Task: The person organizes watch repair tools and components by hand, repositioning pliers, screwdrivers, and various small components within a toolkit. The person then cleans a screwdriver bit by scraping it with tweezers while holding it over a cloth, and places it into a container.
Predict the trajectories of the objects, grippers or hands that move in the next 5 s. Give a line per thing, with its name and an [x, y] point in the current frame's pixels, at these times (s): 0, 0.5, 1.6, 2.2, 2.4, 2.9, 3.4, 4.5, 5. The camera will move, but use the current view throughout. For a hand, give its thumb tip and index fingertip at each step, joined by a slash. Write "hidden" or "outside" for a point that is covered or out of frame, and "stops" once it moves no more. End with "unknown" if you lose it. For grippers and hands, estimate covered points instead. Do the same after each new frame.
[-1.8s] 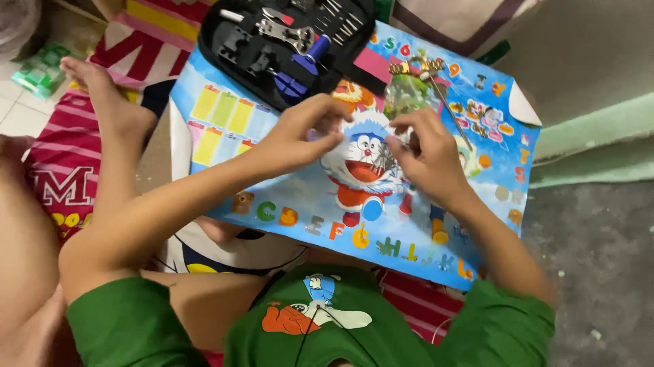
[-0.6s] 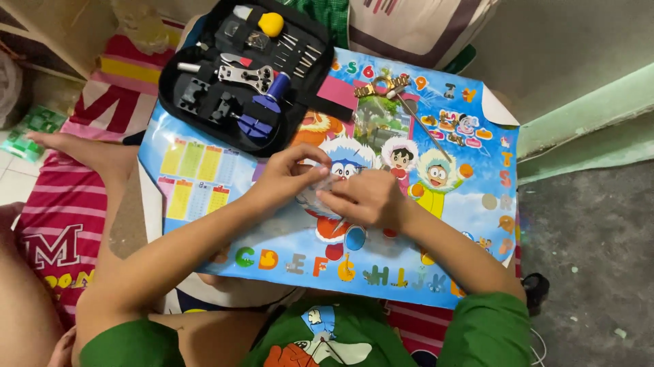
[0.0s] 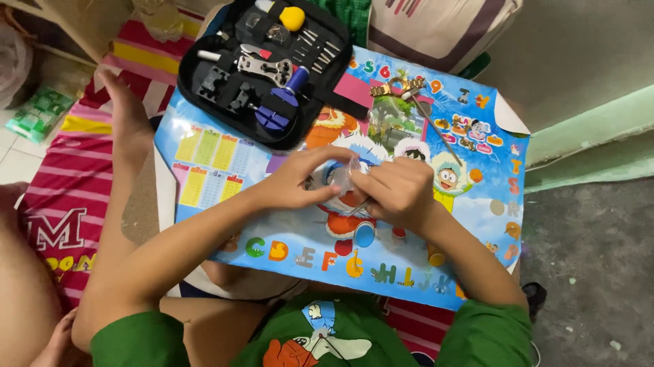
small clear plastic container: [335, 178] [338, 185] [327, 146] [314, 147] [314, 153] [309, 134] [313, 143] stops
metal tweezers: [359, 208] [358, 218] hidden hidden hidden hidden [387, 118] [386, 101] [386, 126]
left hand: [343, 192]/[354, 155] [348, 210]/[361, 173] [343, 162]/[340, 141] [327, 157]/[327, 147] [321, 160]/[327, 151] [316, 141]/[328, 128] [325, 160]/[324, 131] [306, 149]/[323, 134] [314, 148]/[323, 130]
right hand: [359, 178]/[349, 168] [354, 190]/[352, 187] [385, 354]/[381, 355] [394, 245]/[386, 245] [361, 305]/[363, 302] [434, 316]/[427, 315] [390, 113]/[378, 119] [383, 119]/[382, 77] [384, 164]/[361, 131]

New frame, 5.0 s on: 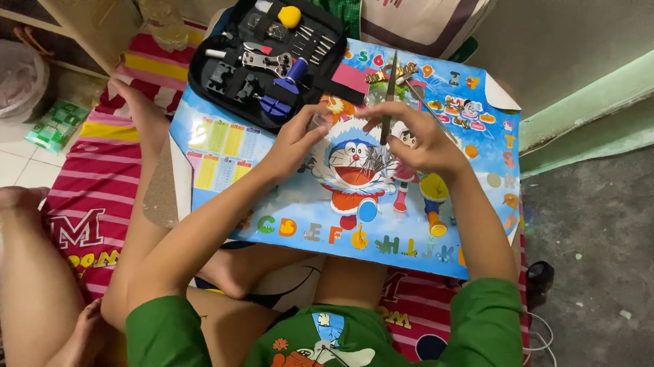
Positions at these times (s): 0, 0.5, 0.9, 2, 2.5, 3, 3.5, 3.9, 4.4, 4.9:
small clear plastic container: [319, 123] [324, 132] [329, 143] [335, 149] [337, 146] [335, 143] [336, 155] [340, 157] [345, 162] [346, 163]
metal tweezers: [389, 99] [398, 124] [407, 123] [410, 116] [421, 115] [405, 132] [386, 140] [376, 149] [376, 153] [376, 156]
left hand: [322, 129]/[330, 112] [335, 144]/[331, 115] [337, 152]/[338, 135] [337, 157]/[337, 145] [339, 152]/[338, 141] [338, 151]/[340, 135] [342, 163]/[345, 139] [352, 168]/[348, 141] [352, 170]/[347, 154] [350, 170]/[346, 156]
right hand: [389, 136]/[367, 104] [387, 121]/[377, 113] [392, 122]/[385, 111] [394, 118]/[387, 118] [414, 110]/[395, 118] [412, 123]/[390, 132] [382, 133]/[369, 138] [354, 147]/[352, 143] [359, 154]/[357, 151] [357, 159]/[353, 157]

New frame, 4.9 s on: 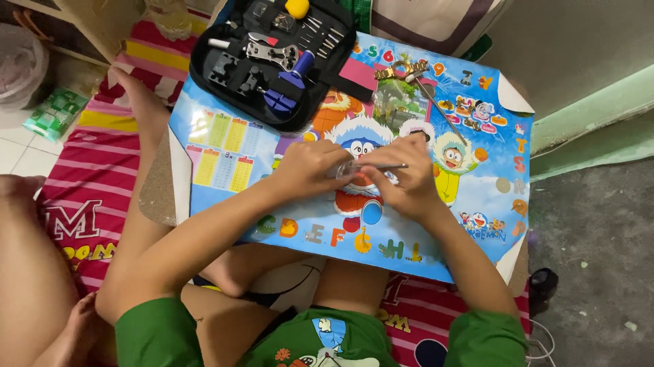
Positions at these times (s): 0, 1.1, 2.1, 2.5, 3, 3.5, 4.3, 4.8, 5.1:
metal tweezers: [380, 166] [373, 167] [360, 190] [359, 194] [358, 197] [358, 198] [358, 200] [430, 156] [383, 194]
left hand: [352, 177]/[348, 162] [355, 168]/[349, 157] [350, 194]/[357, 165] [350, 197]/[361, 167] [349, 203]/[358, 173] [349, 202]/[353, 176] [347, 203]/[352, 178] [351, 198]/[357, 175] [352, 201]/[356, 176]
right hand: [360, 169]/[356, 167] [367, 167]/[360, 161] [363, 177]/[357, 177] [358, 179]/[356, 180] [357, 182]/[360, 189] [359, 183]/[360, 189] [360, 183]/[355, 189] [410, 158]/[412, 138] [375, 190]/[368, 173]

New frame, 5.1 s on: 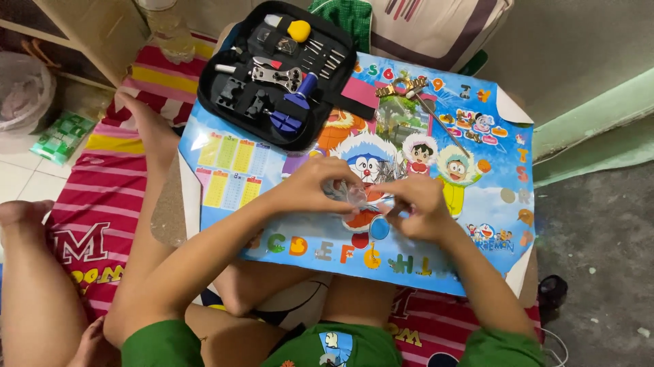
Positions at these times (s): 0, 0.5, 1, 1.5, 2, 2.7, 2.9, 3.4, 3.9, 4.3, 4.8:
small clear plastic container: [344, 192] [343, 190] [343, 192] [345, 191] [344, 185] [346, 184] [347, 181] [350, 177] [350, 187] [351, 190] [350, 181]
metal tweezers: [386, 204] [367, 226] [366, 228] [434, 175] [421, 186] [402, 208] [404, 207] [401, 203] [385, 211] [392, 206] [451, 168]
left hand: [357, 211]/[359, 188] [353, 216]/[359, 191] [350, 217]/[360, 191] [353, 209]/[358, 184] [356, 199]/[358, 175] [356, 193]/[359, 171] [356, 190]/[360, 169] [354, 183]/[356, 165] [362, 195]/[364, 173] [361, 196]/[365, 176] [356, 189]/[359, 170]
right hand: [379, 201]/[372, 184] [368, 200]/[359, 197] [367, 201]/[356, 197] [417, 175]/[405, 169] [428, 186]/[396, 167] [386, 213]/[372, 187] [387, 210]/[375, 183] [383, 204]/[377, 178] [366, 204]/[364, 187] [378, 207]/[369, 187] [450, 169]/[432, 155]

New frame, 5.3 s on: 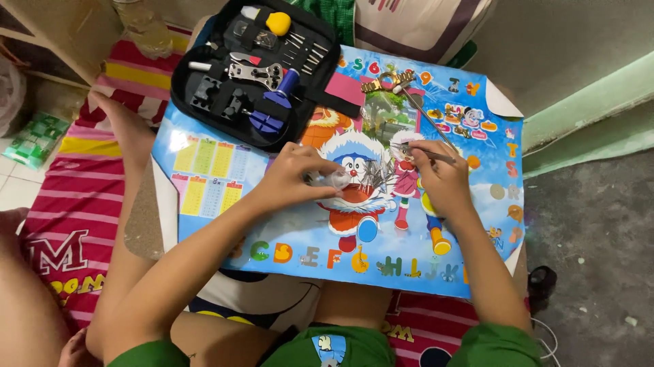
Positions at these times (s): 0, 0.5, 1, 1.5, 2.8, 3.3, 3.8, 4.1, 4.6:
metal tweezers: [427, 154] [424, 157] [416, 161] [414, 167] [417, 201] [425, 195] [389, 191] [386, 192] [395, 203]
right hand: [415, 149]/[409, 148] [419, 149]/[410, 154] [410, 151]/[405, 149] [397, 156]/[396, 149] [404, 192]/[398, 170] [416, 183]/[401, 173] [373, 182]/[373, 176] [372, 183]/[371, 179] [381, 193]/[380, 177]

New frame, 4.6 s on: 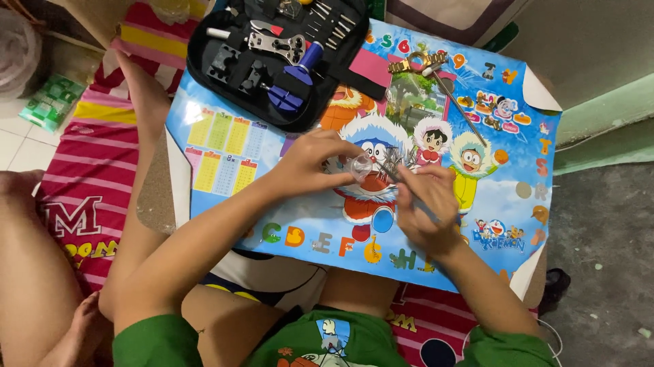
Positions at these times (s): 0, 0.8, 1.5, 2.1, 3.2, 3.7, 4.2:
metal tweezers: [412, 195] [420, 208] [407, 180] [424, 188] [409, 166] [402, 167] [399, 170]
right hand: [398, 183]/[399, 166] [410, 209]/[409, 187] [391, 170]/[394, 156] [406, 175]/[410, 158] [393, 155]/[393, 146] [388, 156]/[386, 148] [388, 161]/[383, 152]

